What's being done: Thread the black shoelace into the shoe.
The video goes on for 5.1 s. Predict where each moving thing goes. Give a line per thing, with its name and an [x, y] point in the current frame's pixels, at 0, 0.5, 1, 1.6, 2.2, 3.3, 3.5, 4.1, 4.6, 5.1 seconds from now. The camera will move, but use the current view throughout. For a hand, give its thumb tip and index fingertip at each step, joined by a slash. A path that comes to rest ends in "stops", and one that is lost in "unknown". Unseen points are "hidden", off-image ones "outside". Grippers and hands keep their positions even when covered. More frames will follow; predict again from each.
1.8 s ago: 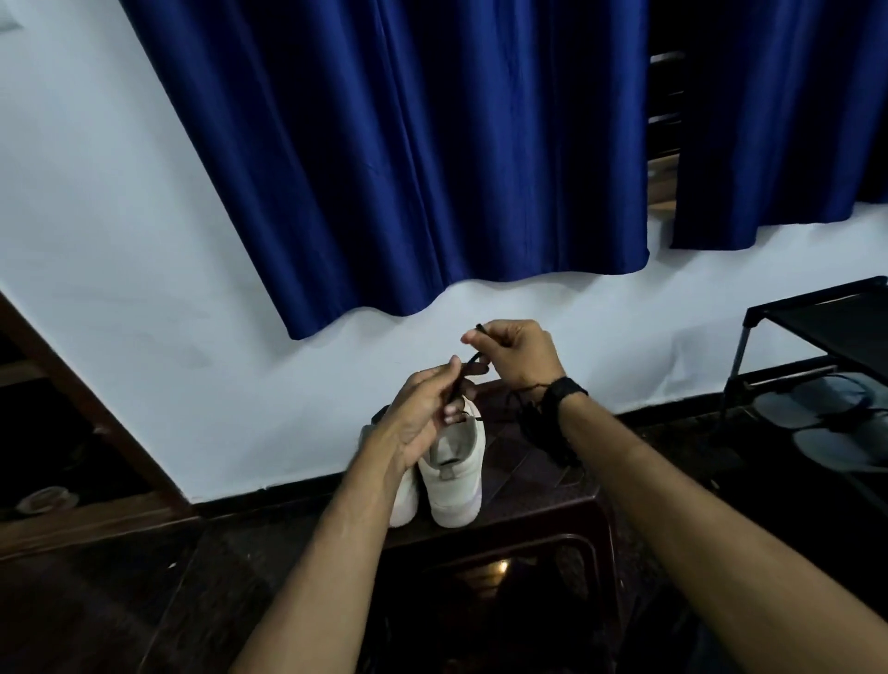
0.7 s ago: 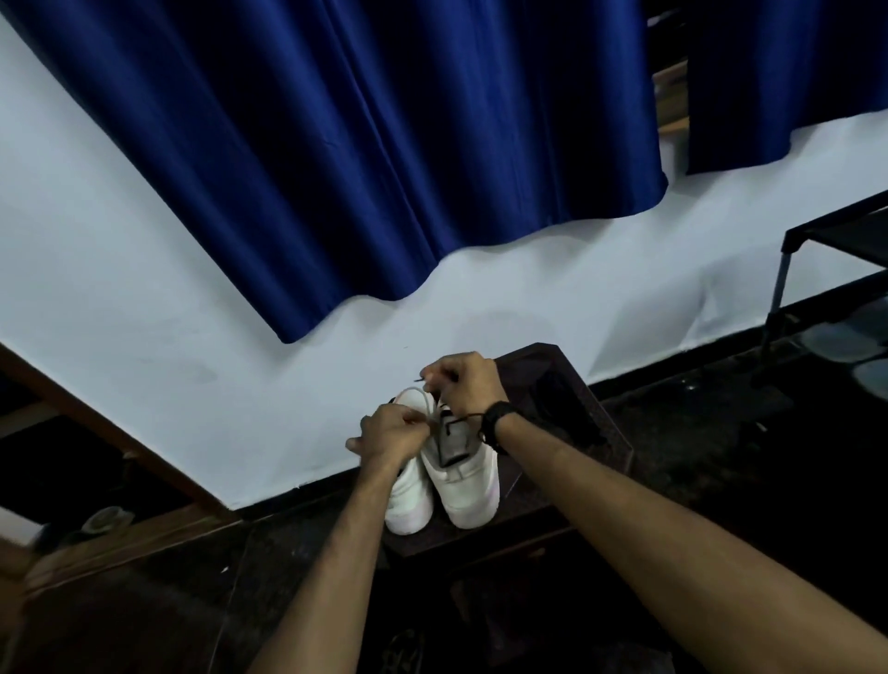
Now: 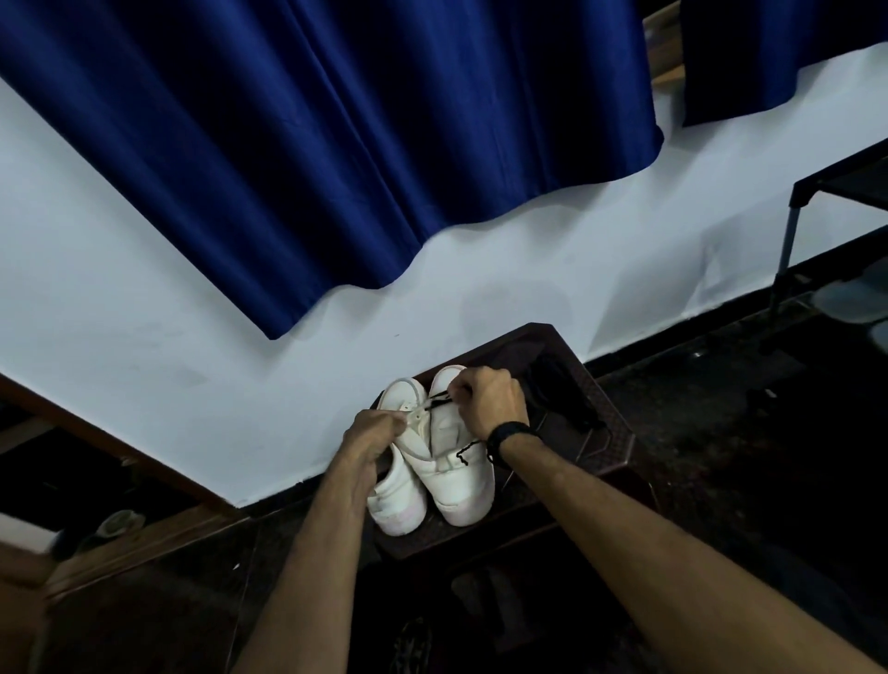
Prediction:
black shoelace: [441, 397] [431, 410] [429, 409] [433, 403] [437, 397] [367, 423] [403, 415] [359, 419] [390, 420] [415, 411]
left hand: [404, 425]/[408, 421] [407, 428]/[410, 417] [405, 425]/[409, 419] [401, 402]/[408, 421] [428, 410]/[415, 419] [309, 433]/[300, 418] [388, 408]/[394, 393] [285, 444]/[288, 428] [368, 417]/[361, 397] [392, 418]/[395, 426]
right hand: [462, 391]/[453, 392] [440, 392]/[441, 395] [428, 399]/[442, 402] [427, 416]/[440, 424] [443, 414]/[447, 421] [447, 430]/[450, 417] [448, 433]/[450, 419] [448, 437]/[454, 415] [449, 430]/[456, 414] [449, 440]/[459, 416]

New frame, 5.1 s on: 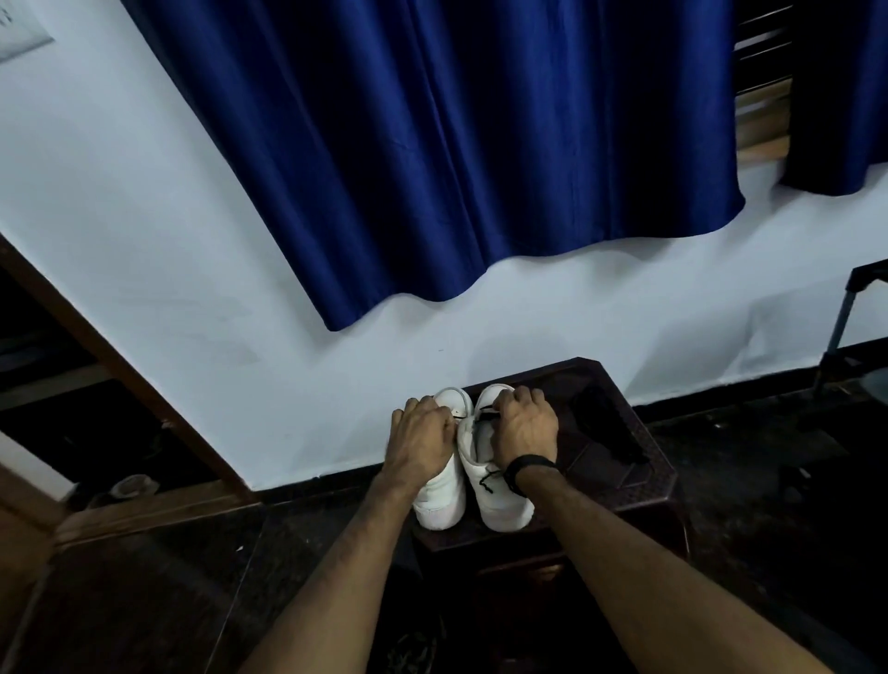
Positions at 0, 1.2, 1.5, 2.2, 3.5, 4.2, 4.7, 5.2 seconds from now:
black shoelace: [469, 416] [437, 370] [428, 387] [488, 411] [419, 431] [425, 428] [431, 426] [423, 427]
left hand: [448, 418]/[447, 426] [421, 343]/[431, 351] [412, 354]/[422, 350] [483, 382]/[492, 412] [500, 406]/[494, 411] [511, 401]/[510, 405] [523, 405]/[523, 407] [491, 406]/[492, 405]
right hand: [495, 449]/[509, 429] [473, 410]/[461, 396] [440, 400]/[436, 429] [490, 386]/[491, 394] [534, 423]/[523, 420] [537, 428]/[525, 424] [538, 424]/[529, 429] [527, 412]/[528, 424]

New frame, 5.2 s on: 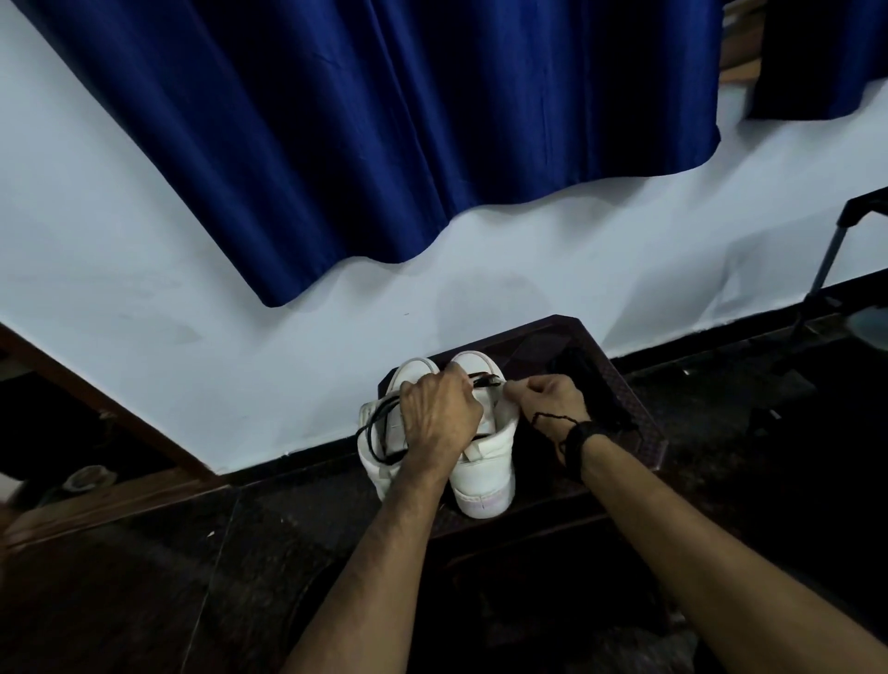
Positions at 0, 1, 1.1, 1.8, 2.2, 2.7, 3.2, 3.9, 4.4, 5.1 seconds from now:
black shoelace: [386, 409] [387, 408] [391, 405] [399, 402] [392, 407] [392, 407] [391, 409] [482, 383] stops
left hand: [462, 380]/[464, 377] [474, 373]/[473, 373] [482, 371]/[480, 374] [497, 382]/[500, 384] [501, 372]/[491, 380] [485, 385]/[489, 391] [488, 374]/[484, 380] [441, 416]/[431, 367] [443, 417]/[420, 381] [445, 402]/[436, 399]
right hand: [503, 383]/[504, 396] [515, 396]/[507, 396] [515, 396]/[511, 400] [529, 381]/[508, 402] [509, 372]/[516, 411] [499, 388]/[500, 391] [516, 378]/[503, 388] [560, 352]/[568, 353] [646, 307]/[646, 316] [556, 399]/[567, 405]

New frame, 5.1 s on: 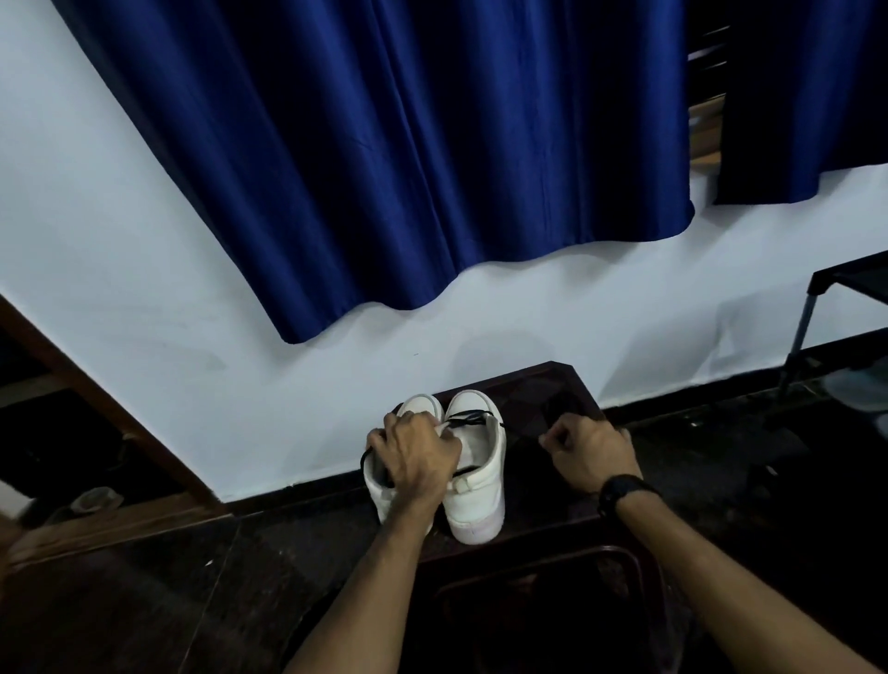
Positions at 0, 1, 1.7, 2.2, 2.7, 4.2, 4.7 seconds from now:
black shoelace: [475, 417] [470, 418] [485, 419] [501, 384] [472, 432] [452, 421] [443, 432]
left hand: [443, 433]/[436, 430] [422, 442]/[426, 438] [430, 443]/[421, 430] [477, 390]/[503, 403] [443, 428]/[447, 447] [420, 446]/[425, 439] [424, 444]/[428, 438]
right hand: [543, 435]/[553, 441] [494, 433]/[497, 427] [519, 392]/[516, 423] [498, 370]/[488, 365] [508, 388]/[499, 396] [469, 424]/[461, 420] [451, 423]/[449, 423]

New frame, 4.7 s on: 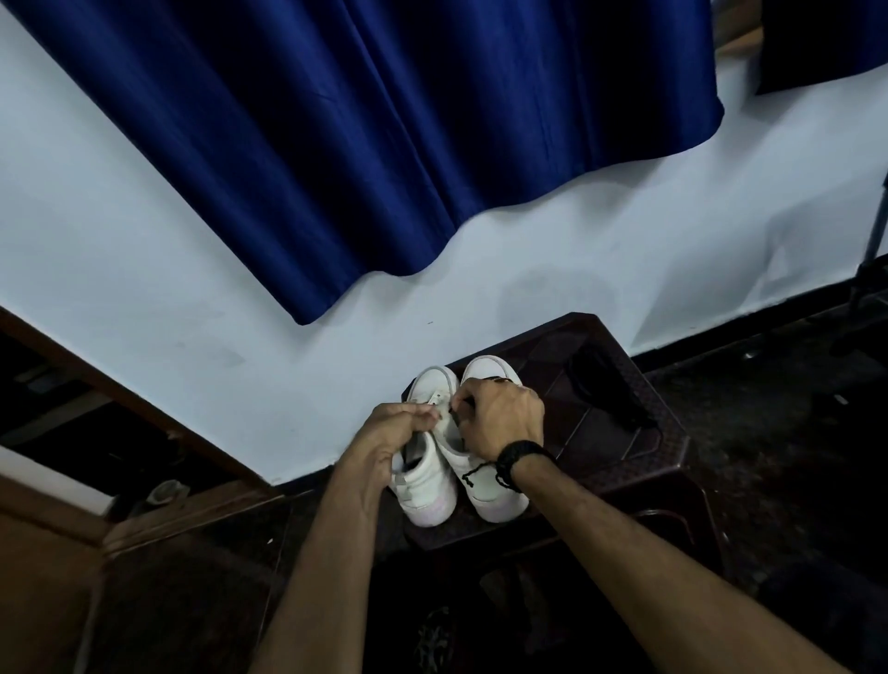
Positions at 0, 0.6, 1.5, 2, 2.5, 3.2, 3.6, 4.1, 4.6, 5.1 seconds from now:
black shoelace: [455, 407] [463, 397] [458, 401] [454, 402] [453, 404] [462, 394] [408, 395] [381, 390] [397, 418] [473, 413]
left hand: [437, 422]/[441, 415] [445, 415]/[441, 428] [438, 413]/[444, 412] [435, 410]/[438, 413] [436, 407]/[443, 414] [428, 386]/[426, 403] [383, 370]/[378, 397] [352, 345]/[360, 344] [377, 367]/[382, 365] [462, 402]/[485, 429]
right hand: [461, 398]/[461, 397] [463, 401]/[481, 395] [465, 396]/[471, 392] [458, 404]/[468, 397] [458, 404]/[462, 400] [498, 389]/[495, 372] [486, 411]/[463, 388] [387, 414]/[388, 458] [396, 459]/[389, 467] [429, 466]/[421, 483]

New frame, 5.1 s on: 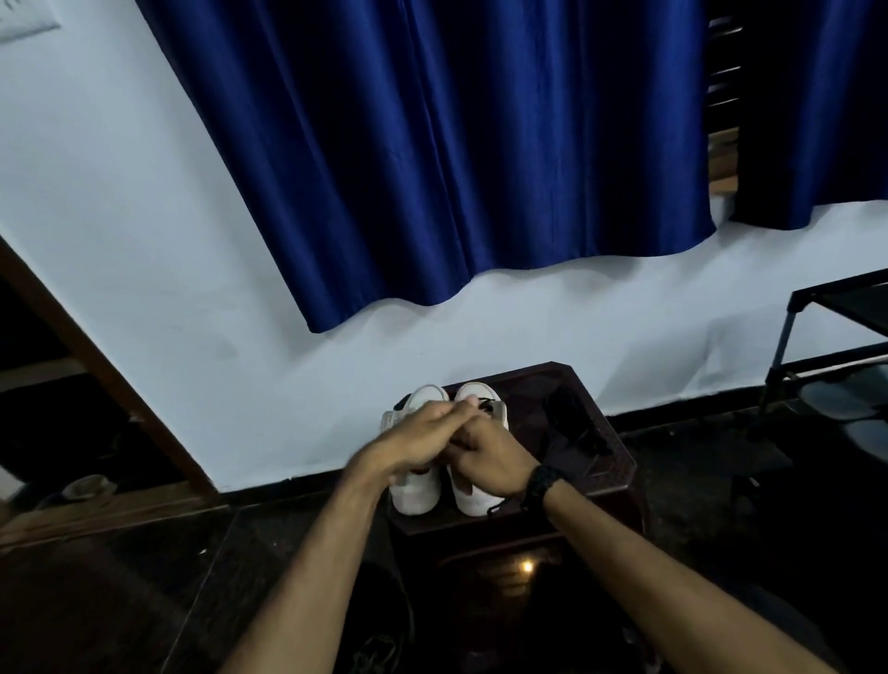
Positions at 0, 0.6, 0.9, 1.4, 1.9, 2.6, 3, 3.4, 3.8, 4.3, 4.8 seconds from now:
black shoelace: [481, 407] [469, 399] [481, 397] [485, 400] [484, 400] [471, 400] [473, 404] [475, 404] [475, 400] [476, 399] [419, 378]
left hand: [477, 395]/[488, 423] [433, 392]/[447, 403] [463, 386]/[472, 392] [459, 394]/[465, 398] [459, 394]/[463, 401] [433, 388]/[441, 390] [418, 383]/[393, 369] [449, 416]/[454, 394] [450, 389]/[451, 403] [475, 388]/[471, 396] [388, 343]/[389, 362]
right hand: [441, 443]/[434, 454] [489, 414]/[502, 412] [509, 405]/[503, 409] [520, 425]/[514, 424] [509, 408]/[511, 416] [506, 397]/[527, 431] [514, 381]/[512, 404] [524, 408]/[539, 425] [500, 413]/[499, 412] [497, 423]/[500, 408] [495, 426]/[500, 412]

